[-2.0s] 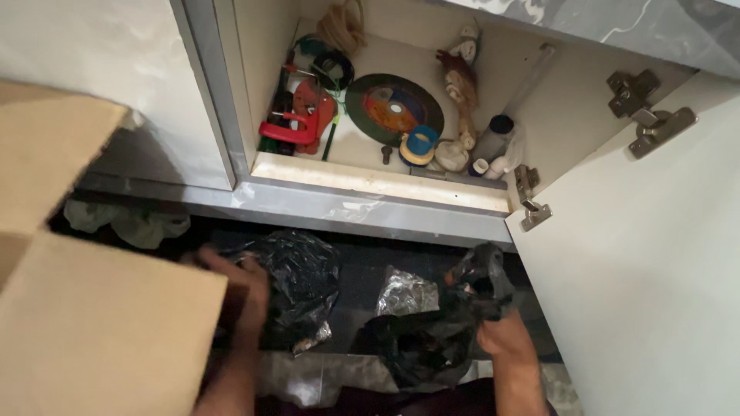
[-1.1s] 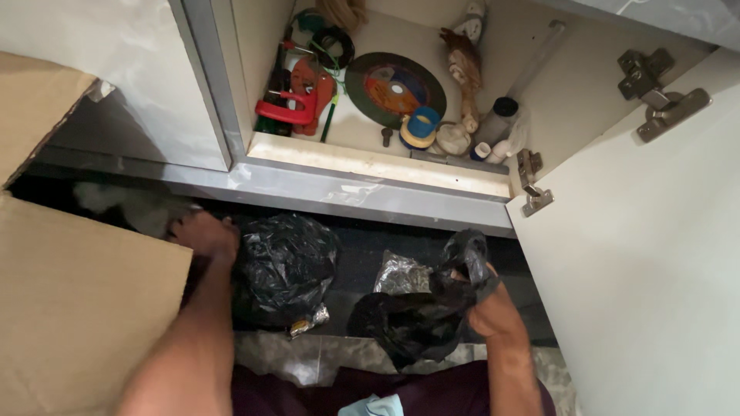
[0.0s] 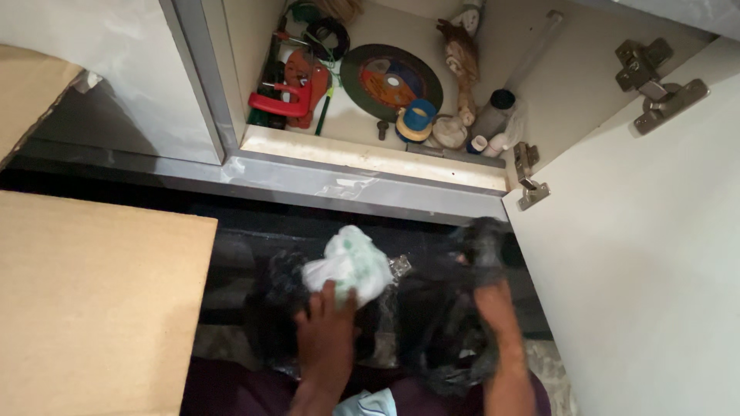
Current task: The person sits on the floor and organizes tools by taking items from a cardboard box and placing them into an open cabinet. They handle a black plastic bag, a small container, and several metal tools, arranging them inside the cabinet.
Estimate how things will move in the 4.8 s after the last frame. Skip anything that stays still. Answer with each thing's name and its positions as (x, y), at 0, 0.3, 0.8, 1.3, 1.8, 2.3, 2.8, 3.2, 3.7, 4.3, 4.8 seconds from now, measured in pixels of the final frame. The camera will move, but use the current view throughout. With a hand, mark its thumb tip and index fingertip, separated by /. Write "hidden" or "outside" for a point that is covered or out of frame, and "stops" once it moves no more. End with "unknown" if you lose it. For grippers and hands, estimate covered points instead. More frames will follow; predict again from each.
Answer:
black plastic bag: (457, 306) (421, 291) (435, 305) (468, 273) (399, 275) (350, 288) (345, 285) (358, 284) (347, 279) (353, 290) (371, 288)
white plastic bag with green print: (350, 266) (355, 266) (356, 246) stops
left hand: (358, 332)/(349, 285) (362, 338)/(364, 277) (425, 375)/(388, 288) (461, 324)/(464, 309) (401, 256)/(414, 255) (341, 285)/(342, 281) (374, 311)/(305, 284) (387, 316)/(374, 306) (378, 279)/(380, 296) (300, 256)/(303, 278) (357, 308)/(349, 265)
right hand: (466, 268)/(468, 254) (442, 266)/(443, 256) (461, 284)/(448, 278) (498, 284)/(478, 276) (454, 281)/(434, 280) (392, 287)/(395, 270) (408, 277)/(404, 267) (418, 268)/(415, 255) (386, 324)/(401, 279) (433, 284)/(429, 274) (405, 311)/(403, 299)

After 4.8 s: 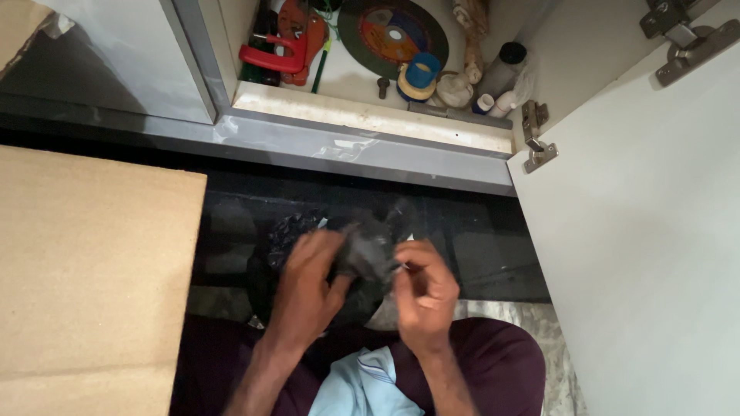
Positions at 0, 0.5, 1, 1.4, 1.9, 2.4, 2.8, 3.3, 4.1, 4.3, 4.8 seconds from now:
black plastic bag: (364, 248) (351, 236) (356, 246) (333, 253) (348, 250) (356, 244) (359, 289) (339, 274) (329, 241) (322, 241) (314, 228)
left hand: (350, 268)/(342, 223) (340, 229)/(346, 212) (308, 247)/(285, 195) (318, 246)/(327, 237) (345, 245)/(353, 231) (318, 239)/(330, 216) (338, 296)/(342, 245) (334, 277)/(348, 266) (275, 248)/(293, 237) (245, 248)/(264, 234) (248, 238)/(287, 218)
right hand: (400, 272)/(397, 260) (399, 243)/(401, 223) (417, 256)/(426, 250) (413, 296)/(412, 231) (374, 275)/(376, 253) (450, 252)/(455, 240) (390, 276)/(380, 256) (375, 272)/(372, 254) (393, 264)/(396, 254) (396, 264)/(406, 264) (377, 268)/(387, 273)

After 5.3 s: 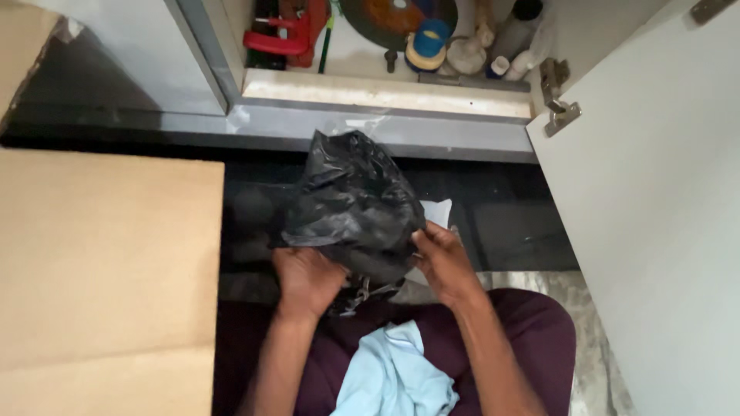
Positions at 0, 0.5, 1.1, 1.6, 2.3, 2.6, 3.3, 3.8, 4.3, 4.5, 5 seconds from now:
black plastic bag: (350, 206) (385, 206) (368, 209) (372, 209) (375, 214) (373, 215) (489, 204) (450, 242) (393, 230) (388, 230) (385, 230)
left hand: (293, 224)/(322, 205) (374, 234)/(382, 249) (372, 237)/(373, 243) (349, 226)/(350, 238) (343, 223)/(349, 240) (374, 238)/(373, 236) (329, 220)/(340, 241) (360, 246)/(374, 250) (353, 227)/(339, 245) (368, 227)/(352, 241) (351, 212)/(336, 226)
right hand: (413, 233)/(402, 223) (425, 230)/(416, 221) (429, 220)/(420, 221) (418, 225)/(413, 220) (404, 231)/(404, 223) (403, 229)/(408, 226) (563, 218)/(549, 197) (537, 229)/(509, 211) (456, 224)/(451, 224) (446, 235)/(464, 191) (417, 237)/(439, 226)

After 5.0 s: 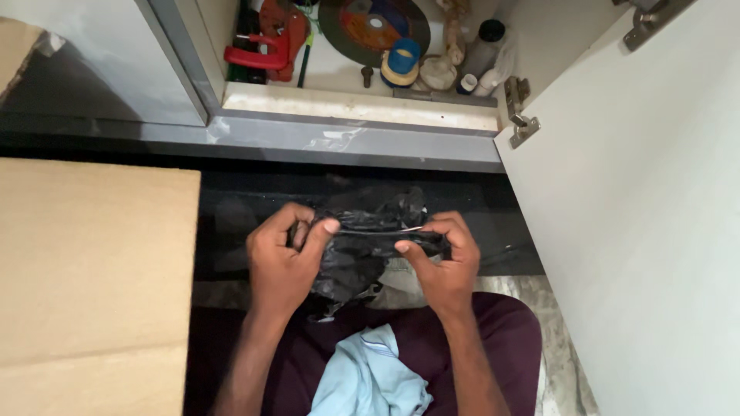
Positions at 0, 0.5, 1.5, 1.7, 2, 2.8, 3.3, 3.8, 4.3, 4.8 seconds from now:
black plastic bag: (364, 237) (367, 227) (380, 240) (384, 235) (387, 235) (372, 232) (365, 225) (370, 219) (374, 217) (367, 216)
left hand: (331, 220)/(317, 233) (325, 217)/(313, 227) (373, 245)/(371, 238) (380, 247)/(372, 237) (379, 246)/(373, 237) (374, 240)/(373, 234) (383, 240)/(385, 241) (390, 242)/(390, 242) (397, 248)/(399, 248) (402, 238)/(401, 242)
right hand: (396, 244)/(417, 233) (398, 243)/(411, 236) (410, 248)/(425, 237) (406, 249)/(431, 223) (407, 249)/(439, 214) (385, 249)/(391, 243) (394, 251)/(400, 240) (387, 255)/(395, 245) (396, 259)/(407, 250) (393, 270)/(401, 243)

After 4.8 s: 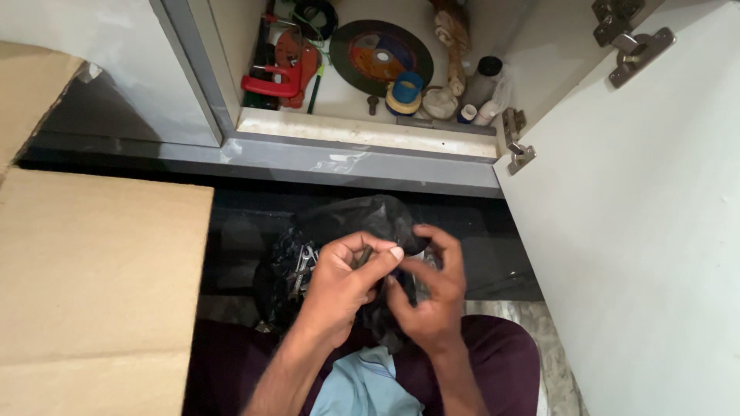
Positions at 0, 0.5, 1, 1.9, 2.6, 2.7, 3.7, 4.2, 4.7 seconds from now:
black plastic bag: (364, 231) (382, 212) (435, 234) (484, 227) (473, 233) (477, 242) (487, 252) stops
left hand: (395, 252)/(395, 256) (338, 235)/(341, 232) (323, 263)/(323, 263) (319, 271)/(320, 248) (325, 276)/(330, 262) (318, 279)/(329, 263) (335, 288)/(332, 278) (359, 282)/(351, 265) (343, 260)/(347, 258)
right hand: (387, 282)/(395, 256) (437, 252)/(457, 234) (523, 242)/(517, 227) (484, 260)/(524, 259) (429, 265)/(445, 250) (434, 258)/(452, 242) (388, 274)/(391, 276) (387, 269)/(383, 268) (363, 278)/(361, 262)

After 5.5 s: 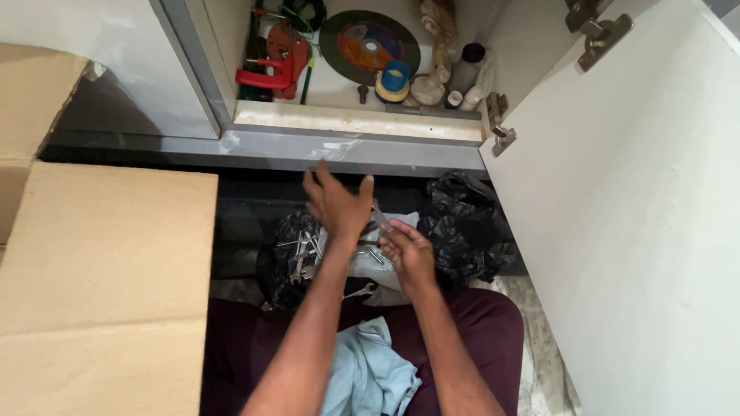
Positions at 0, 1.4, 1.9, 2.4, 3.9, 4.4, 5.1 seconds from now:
small open-ended steel wrench: (383, 222) (336, 98) (330, 100) (331, 102) (338, 98) stops
left hand: (370, 182)/(317, 162) (293, 141)/(289, 128) (292, 168)/(291, 122) (302, 187)/(291, 121) (292, 164)/(286, 120) (326, 245)/(320, 228) (324, 263)/(323, 256)
right hand: (391, 231)/(390, 222) (351, 101)/(354, 99) (342, 101)/(336, 99) (344, 111)/(330, 105) (352, 204)/(351, 192) (370, 243)/(362, 225) (355, 252)/(359, 253)

